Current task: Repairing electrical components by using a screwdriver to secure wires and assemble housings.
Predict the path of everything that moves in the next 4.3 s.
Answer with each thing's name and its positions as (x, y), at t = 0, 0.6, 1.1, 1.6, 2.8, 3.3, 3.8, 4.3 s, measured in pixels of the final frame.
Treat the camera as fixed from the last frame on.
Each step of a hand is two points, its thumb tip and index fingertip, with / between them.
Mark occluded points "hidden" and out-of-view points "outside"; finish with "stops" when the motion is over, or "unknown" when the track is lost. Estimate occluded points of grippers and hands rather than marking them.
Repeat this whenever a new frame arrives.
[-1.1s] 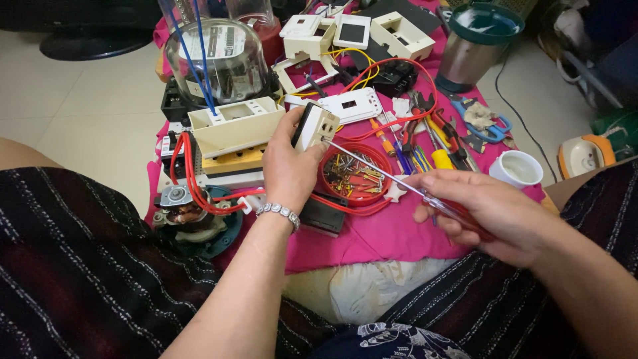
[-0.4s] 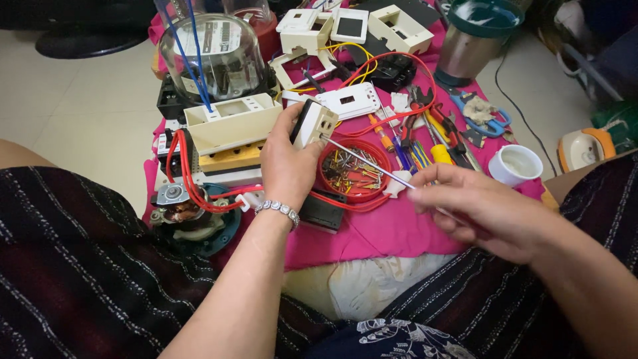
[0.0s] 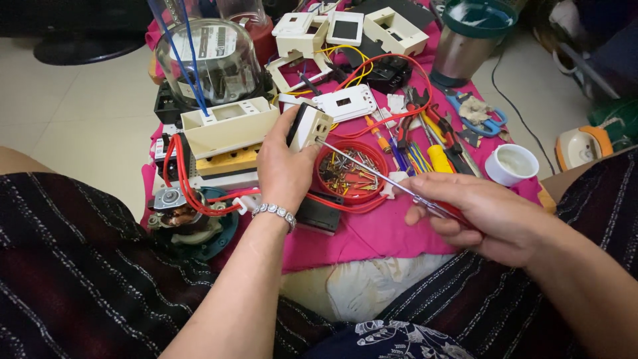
white socket with black back: (310, 129) (311, 129) (311, 127) (311, 127) (314, 119) (317, 128) (320, 129) (325, 128)
long red-handled screwdriver: (403, 187) (401, 187) (403, 183) (401, 183) (405, 183) (404, 196) (406, 201) (406, 202)
left hand: (313, 150)/(299, 108) (315, 150)/(299, 108) (314, 149)/(299, 109) (314, 149)/(300, 108) (319, 145)/(294, 99) (324, 153)/(307, 114) (325, 154)/(309, 113) (328, 153)/(311, 110)
right hand: (415, 183)/(404, 195) (409, 202)/(404, 191) (414, 196)/(406, 187) (413, 192)/(399, 185) (425, 199)/(414, 191) (421, 211)/(395, 191) (428, 204)/(392, 199) (421, 211)/(385, 204)

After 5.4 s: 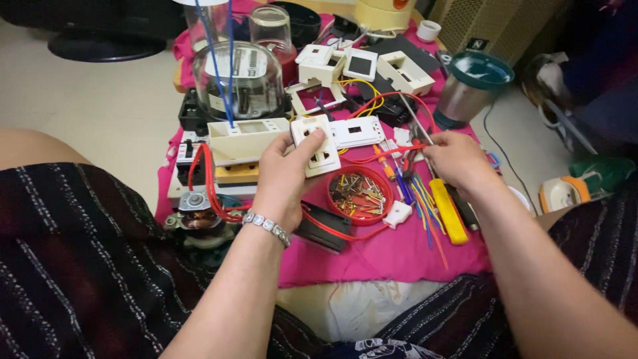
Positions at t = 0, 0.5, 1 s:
long red-handled screwdriver: (429, 140) (426, 149) (421, 154)
left hand: (319, 128)/(303, 132) (333, 142)/(307, 129) (327, 139)/(301, 127)
right hand: (425, 154)/(424, 146) (428, 163)/(432, 151) (393, 203)/(419, 220)

